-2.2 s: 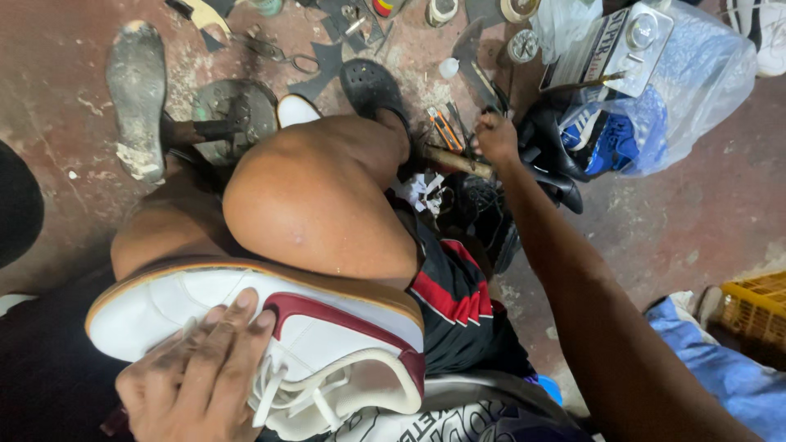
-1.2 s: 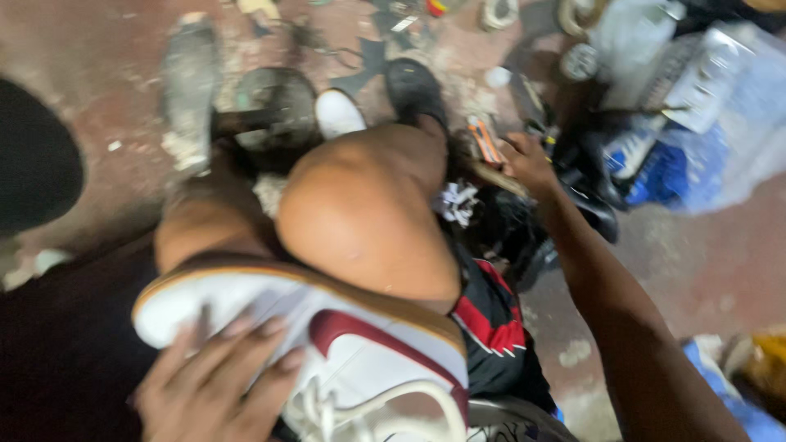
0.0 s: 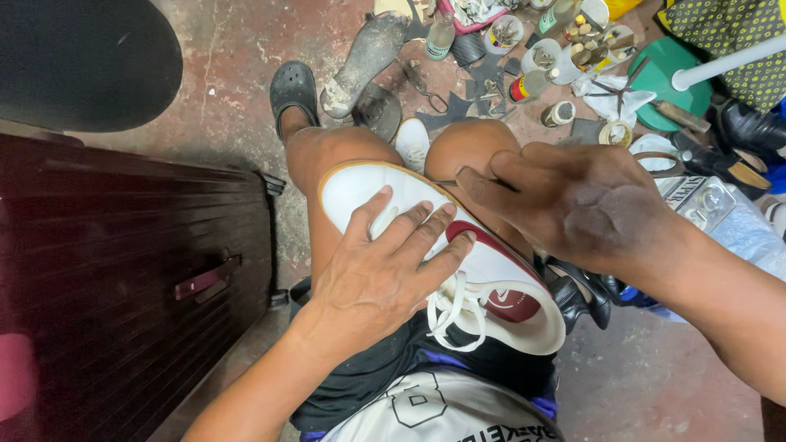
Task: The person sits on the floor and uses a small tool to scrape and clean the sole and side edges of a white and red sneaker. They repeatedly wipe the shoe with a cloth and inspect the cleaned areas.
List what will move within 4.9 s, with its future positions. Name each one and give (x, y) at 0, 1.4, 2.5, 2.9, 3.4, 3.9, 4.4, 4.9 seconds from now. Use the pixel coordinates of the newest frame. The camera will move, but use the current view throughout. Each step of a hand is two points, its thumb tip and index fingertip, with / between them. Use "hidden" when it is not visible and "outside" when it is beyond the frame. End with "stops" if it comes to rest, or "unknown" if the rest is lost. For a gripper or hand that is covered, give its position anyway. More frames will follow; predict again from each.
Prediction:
metal blade tool with loop handle: (540, 178) (583, 154) (580, 160) (581, 163) (589, 166) (606, 172) (616, 178) (600, 180)
left hand: (436, 277)/(465, 236) (427, 296)/(475, 237) (427, 295)/(476, 237) (427, 294)/(475, 237) (429, 291)/(479, 237) (422, 293)/(478, 237) (424, 288)/(478, 240) (425, 283)/(481, 236)
right hand: (498, 205)/(478, 179) (490, 198)/(484, 180) (492, 199)/(464, 162) (497, 199)/(478, 171) (502, 200)/(496, 182) (497, 208)/(519, 203) (506, 219)/(511, 202) (518, 224)/(519, 216)

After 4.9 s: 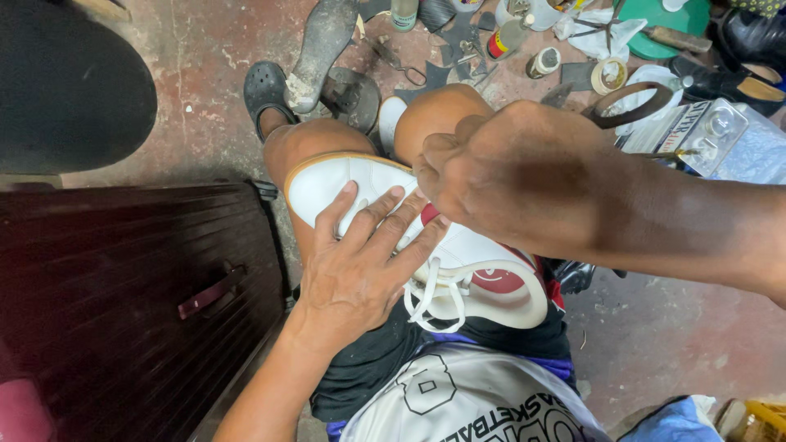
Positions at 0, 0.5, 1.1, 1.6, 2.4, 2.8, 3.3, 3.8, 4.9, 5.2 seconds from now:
white and red sneaker: (421, 237) (423, 237) (423, 236) (424, 237) (425, 236) (425, 234) (425, 239) (440, 238) (336, 216) (330, 216)
metal blade tool with loop handle: (540, 138) (555, 137) (540, 91) (509, 63) (516, 77) (510, 77) (495, 61) (544, 197) (514, 237) (411, 273)
left hand: (403, 274)/(444, 217) (404, 273)/(445, 217) (401, 270)/(446, 218) (404, 265)/(449, 219) (409, 265)/(452, 220) (407, 269)/(451, 220) (407, 262)/(450, 220) (411, 321)/(445, 230) (262, 244)/(232, 232) (274, 257)/(251, 231)
right hand: (473, 198)/(471, 190) (455, 200)/(464, 187) (482, 178)/(491, 168) (468, 172)/(489, 168) (467, 172)/(486, 164) (469, 166)/(493, 161) (466, 170)/(484, 169) (513, 221)/(512, 190) (482, 237)/(478, 215) (381, 277)/(360, 236)

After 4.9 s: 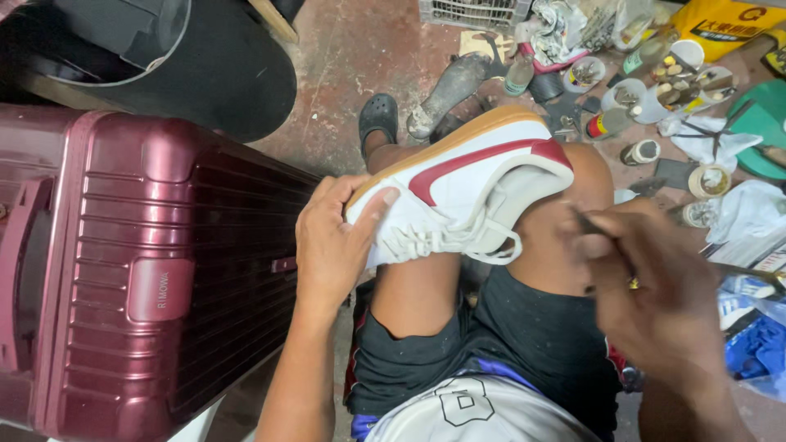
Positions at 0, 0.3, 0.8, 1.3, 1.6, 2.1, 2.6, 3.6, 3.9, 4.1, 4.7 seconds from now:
white and red sneaker: (454, 190) (451, 188) (445, 181) (488, 169) (496, 168) (502, 163) (503, 161) (508, 160) stops
metal blade tool with loop handle: (608, 243) (506, 248) (461, 227) (475, 212) (469, 212) (465, 210) (465, 207) stops
left hand: (394, 192)/(373, 180) (400, 205)/(384, 184) (401, 200)/(395, 191) (440, 212)/(427, 200) (445, 214)/(431, 205) (455, 217)/(440, 204) (455, 214)/(440, 202) stops
right hand: (578, 236)/(579, 218) (479, 245)/(473, 207) (437, 213)/(424, 176) (475, 223)/(470, 193) (481, 226)/(476, 204) (476, 227)/(472, 210) (478, 232)/(473, 210) (481, 227)/(480, 206) stops

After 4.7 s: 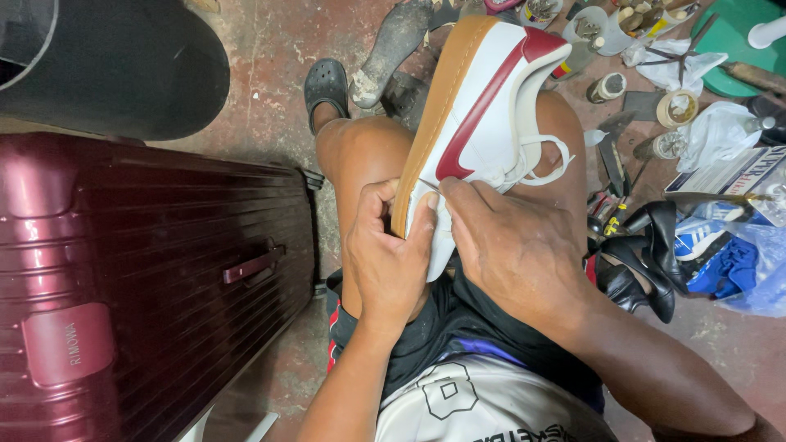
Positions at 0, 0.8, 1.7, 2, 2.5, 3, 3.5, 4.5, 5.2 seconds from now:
metal blade tool with loop handle: (437, 189) (438, 189) (430, 204) (435, 198) (439, 194) (432, 202) (436, 192) (442, 190) (430, 197)
right hand: (457, 216)/(451, 192) (456, 220)/(450, 191) (459, 237)/(444, 200) (455, 233)/(444, 203) (459, 232)/(451, 200) (458, 236)/(446, 201) (459, 232)/(448, 196) (463, 223)/(461, 201) (462, 245)/(444, 203)

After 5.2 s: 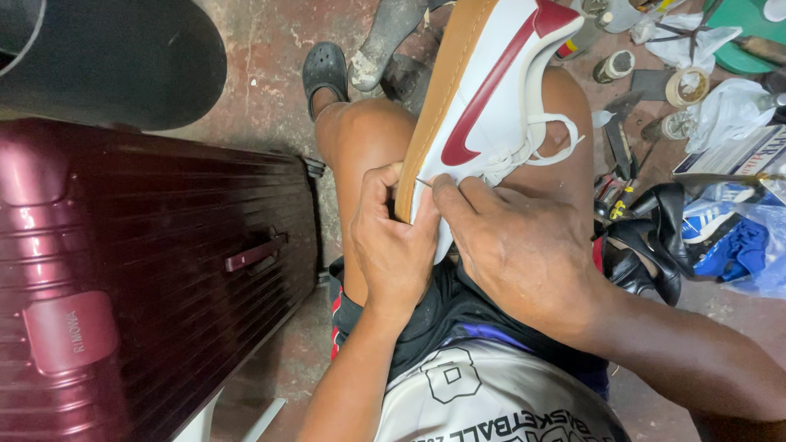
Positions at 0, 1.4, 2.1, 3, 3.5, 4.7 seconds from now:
white and red sneaker: (481, 108) (471, 118) (453, 202) (441, 192) (441, 188) (453, 191)
metal blade tool with loop handle: (432, 187) (450, 201) (607, 161) (554, 164) (541, 109) (564, 40)
left hand: (434, 187)/(410, 173) (426, 185)/(404, 170) (413, 182)/(406, 171) (430, 209)/(450, 177) (428, 210)/(453, 175) (430, 211)/(465, 187)
right hand: (465, 234)/(446, 193) (471, 221)/(464, 197) (596, 230)/(560, 140) (573, 151)/(552, 138) (502, 158)/(455, 117) (506, 139)/(512, 129)

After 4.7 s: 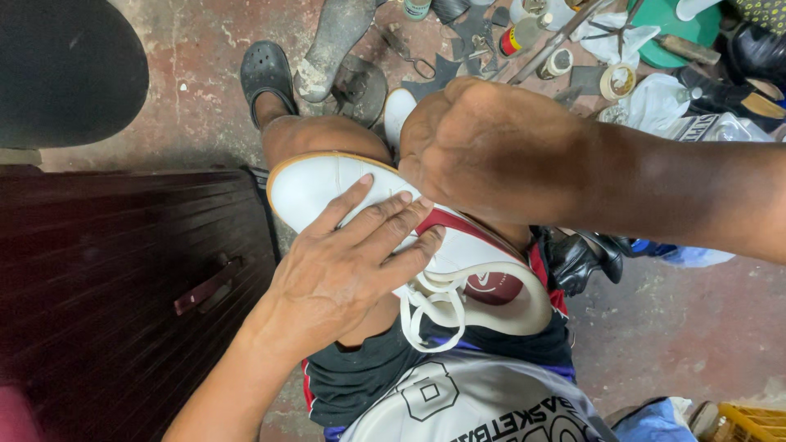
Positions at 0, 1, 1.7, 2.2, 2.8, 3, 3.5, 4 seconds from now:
metal blade tool with loop handle: (522, 74) (505, 58) (539, 52) (525, 67) (499, 66) (495, 60) (525, 46) (530, 105)
left hand: (394, 263)/(430, 236) (399, 261)/(434, 234) (398, 257)/(434, 234) (400, 262)/(438, 233) (397, 279)/(439, 234) stops
right hand: (468, 177)/(473, 167) (460, 158)/(474, 157) (477, 148)/(490, 157) (459, 165)/(475, 171) (480, 180)/(471, 171) (450, 164)/(461, 163) (431, 195)/(443, 206) (448, 201)/(486, 152)

